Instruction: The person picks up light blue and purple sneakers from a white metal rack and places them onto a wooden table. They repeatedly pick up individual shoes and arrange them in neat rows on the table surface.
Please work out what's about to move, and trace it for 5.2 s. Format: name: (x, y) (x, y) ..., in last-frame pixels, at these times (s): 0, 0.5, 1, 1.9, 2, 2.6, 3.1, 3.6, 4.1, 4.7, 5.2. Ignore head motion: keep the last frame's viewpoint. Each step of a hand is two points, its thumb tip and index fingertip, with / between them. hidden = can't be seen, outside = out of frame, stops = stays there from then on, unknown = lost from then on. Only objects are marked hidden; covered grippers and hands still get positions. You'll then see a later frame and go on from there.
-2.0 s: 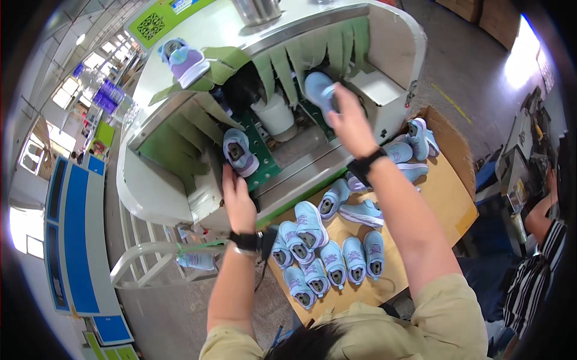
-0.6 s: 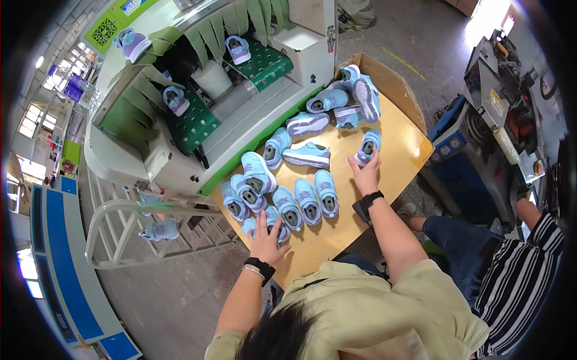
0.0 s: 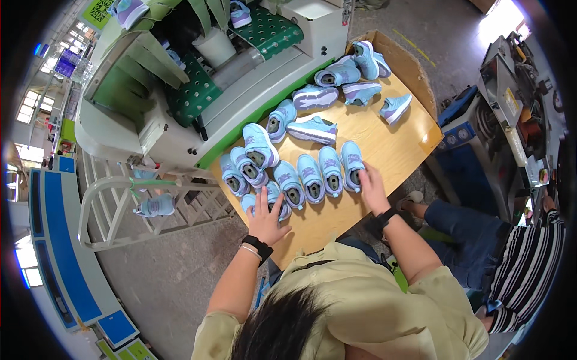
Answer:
light blue and purple sneaker: (396, 108) (397, 106) (389, 145) (372, 165) (372, 164) (376, 167) (263, 18) (248, 14) stops
light blue and purple sneaker: (313, 130) (313, 130) (313, 130) (313, 130) (313, 130) (319, 127) (174, 99) (179, 95) (169, 77) stops
light blue and purple sneaker: hidden hidden hidden (357, 116) (357, 116) (357, 116) (357, 116) (357, 116) (369, 136) (391, 161) (379, 147)
left hand: (288, 230)/(281, 195) (287, 232)/(279, 196) (289, 233)/(280, 198) (299, 190)/(289, 172) (303, 176)/(293, 162) (303, 122)/(316, 130) (162, 112)/(184, 97) (177, 113)/(197, 107) (236, 175)/(247, 168) (283, 229)/(261, 196) (288, 204)/(269, 175)
right hand: (356, 178)/(365, 160) (383, 128)/(396, 110) (386, 157)/(399, 148) (366, 182)/(382, 169) (365, 182)/(381, 168) (374, 184)/(388, 170) (274, 29)/(282, 3) (333, 93)/(336, 72) (368, 138)/(377, 130) (401, 167)/(402, 151) (374, 162)/(388, 139)

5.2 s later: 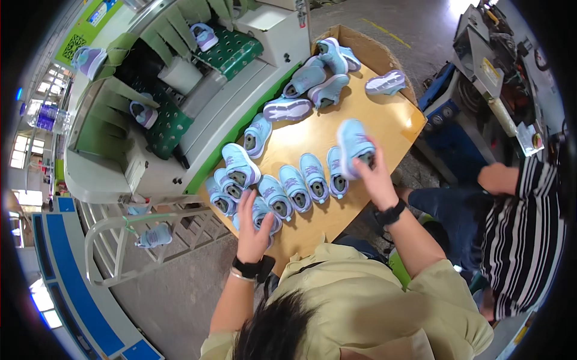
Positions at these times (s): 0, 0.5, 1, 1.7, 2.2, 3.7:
light blue and purple sneaker: (337, 171) (338, 165) (222, 31) (202, 38) stops
light blue and purple sneaker: (355, 147) (161, 131) (145, 125) (141, 108) stops
light blue and purple sneaker: (386, 83) (386, 83) (386, 83) (384, 93) (353, 174) (290, 196)
left hand: (275, 219)/(253, 193) (155, 141)/(188, 119) (152, 154)/(172, 135) (202, 230)/(217, 220) (230, 232)/(243, 223) (268, 184)/(278, 173)
right hand: (354, 162)/(366, 135) (340, 185)/(346, 160) (239, 52)/(237, 21) (384, 95)/(385, 91) (376, 160)/(378, 155) (300, 213)/(290, 170)

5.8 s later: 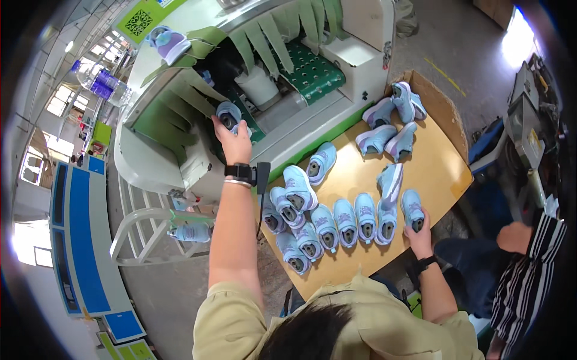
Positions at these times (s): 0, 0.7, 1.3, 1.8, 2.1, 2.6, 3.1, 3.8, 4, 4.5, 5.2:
light blue and purple sneaker: (229, 117) (252, 97) (252, 97) (252, 97) (252, 97) (252, 97) (252, 97) (252, 97) (252, 97) hidden hidden
light blue and purple sneaker: (412, 209) (305, 62) (303, 63) (303, 63) (303, 63) (303, 63) (303, 63) (303, 63) hidden hidden hidden
light blue and purple sneaker: (389, 184) (389, 184) (401, 200) (410, 220) (409, 220) (406, 220) (405, 224) (405, 241) (408, 224) (378, 112) (303, 58)
light blue and purple sneaker: hidden hidden hidden hidden hidden hidden (397, 168) (360, 213) (307, 163) (218, 126) (225, 108)
left hand: (244, 124)/(215, 118) (322, 252)/(315, 226) (318, 249)/(312, 225) (365, 240)/(363, 210) (365, 242)/(368, 216) (307, 194)/(300, 179) (360, 239)/(363, 214) (348, 211)/(352, 199) (305, 173)/(291, 159) (240, 132)/(209, 129) (273, 241)/(264, 227)
right hand: (411, 228)/(425, 209) (301, 98)/(304, 67) (410, 208)/(420, 187) (401, 241)/(423, 221) (399, 237)/(419, 220) (399, 237)/(417, 221) (407, 229)/(421, 217) (386, 215)/(385, 189) (405, 228)/(419, 208) (388, 143)/(401, 107) (402, 152)/(417, 153)

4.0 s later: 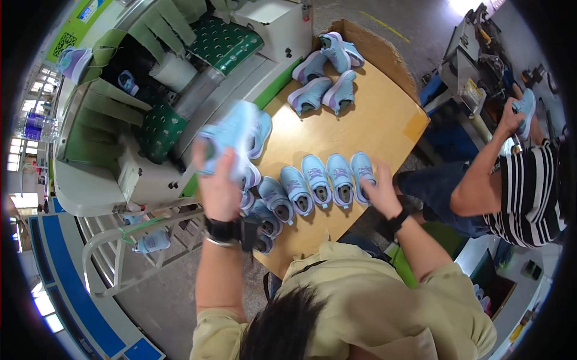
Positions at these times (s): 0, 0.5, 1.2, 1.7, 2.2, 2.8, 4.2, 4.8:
light blue and purple sneaker: (363, 176) (289, 62) (202, 31) (202, 31) (202, 31) (202, 31) (202, 31) hidden
light blue and purple sneaker: (230, 139) (137, 129) (137, 109) (137, 109) (137, 109) hidden hidden hidden
light blue and purple sneaker: (340, 92) (340, 94) (341, 96) (364, 173) (364, 176) (374, 164) (199, 24) (199, 24)
light blue and purple sneaker: (309, 95) (309, 95) (309, 95) (309, 95) (308, 91) (237, 140) (134, 108) (134, 108)
light blue and purple sneaker: hidden hidden hidden (380, 76) (380, 76) (380, 76) (290, 198) (153, 131)
left hand: (229, 152)/(214, 140) (159, 128)/(132, 136) (226, 230)/(213, 217) (279, 161)/(279, 145) (288, 104)/(297, 83) (207, 157)/(239, 143) (271, 198)/(282, 165) (167, 128)/(145, 127)
right hand: (362, 181)/(372, 157) (313, 95)/(320, 52) (341, 102)/(358, 101) (364, 192)/(375, 172) (362, 198)/(375, 178) (370, 182)/(385, 164) (326, 176)/(328, 145) (347, 189)/(355, 165)

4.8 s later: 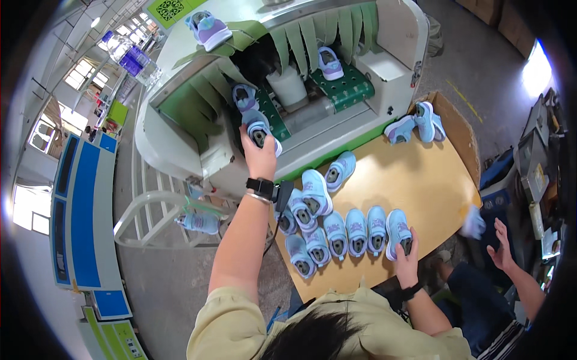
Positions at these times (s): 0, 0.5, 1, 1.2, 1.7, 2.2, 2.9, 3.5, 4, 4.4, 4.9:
light blue and purple sneaker: (260, 132) (253, 110) (253, 110) (253, 110) (253, 110) (253, 110) hidden hidden hidden hidden hidden
light blue and purple sneaker: (398, 234) (340, 71) (330, 65) (330, 65) (330, 65) (330, 65) (330, 65) (330, 65) hidden hidden hidden
light blue and purple sneaker: (472, 221) (472, 221) (404, 176) (408, 207) (344, 231) (255, 142) (260, 103) stops
light blue and purple sneaker: (377, 230) (377, 230) (377, 230) (377, 230) (376, 227) (375, 228) (341, 68) (334, 67) stops
light blue and purple sneaker: hidden hidden hidden hidden hidden hidden (414, 140) (414, 140) (398, 162) (403, 170) (276, 135)
left hand: (266, 135)/(243, 124) (261, 149)/(241, 135) (288, 240)/(278, 217) (316, 249)/(311, 222) (322, 240)/(306, 206) (273, 144)/(245, 127) (314, 188)/(287, 158) (322, 236)/(316, 207) (323, 231)/(313, 201) (335, 213)/(318, 185) (283, 143)/(254, 129)
right hand: (397, 245)/(410, 226) (343, 93)/(350, 71) (403, 195)/(415, 176) (413, 209)/(418, 197) (369, 243)/(379, 219) (368, 247)/(382, 225) (341, 93)/(351, 65) (399, 201)/(413, 185) (365, 179)/(377, 161) (384, 173)/(399, 162) (349, 251)/(359, 226)

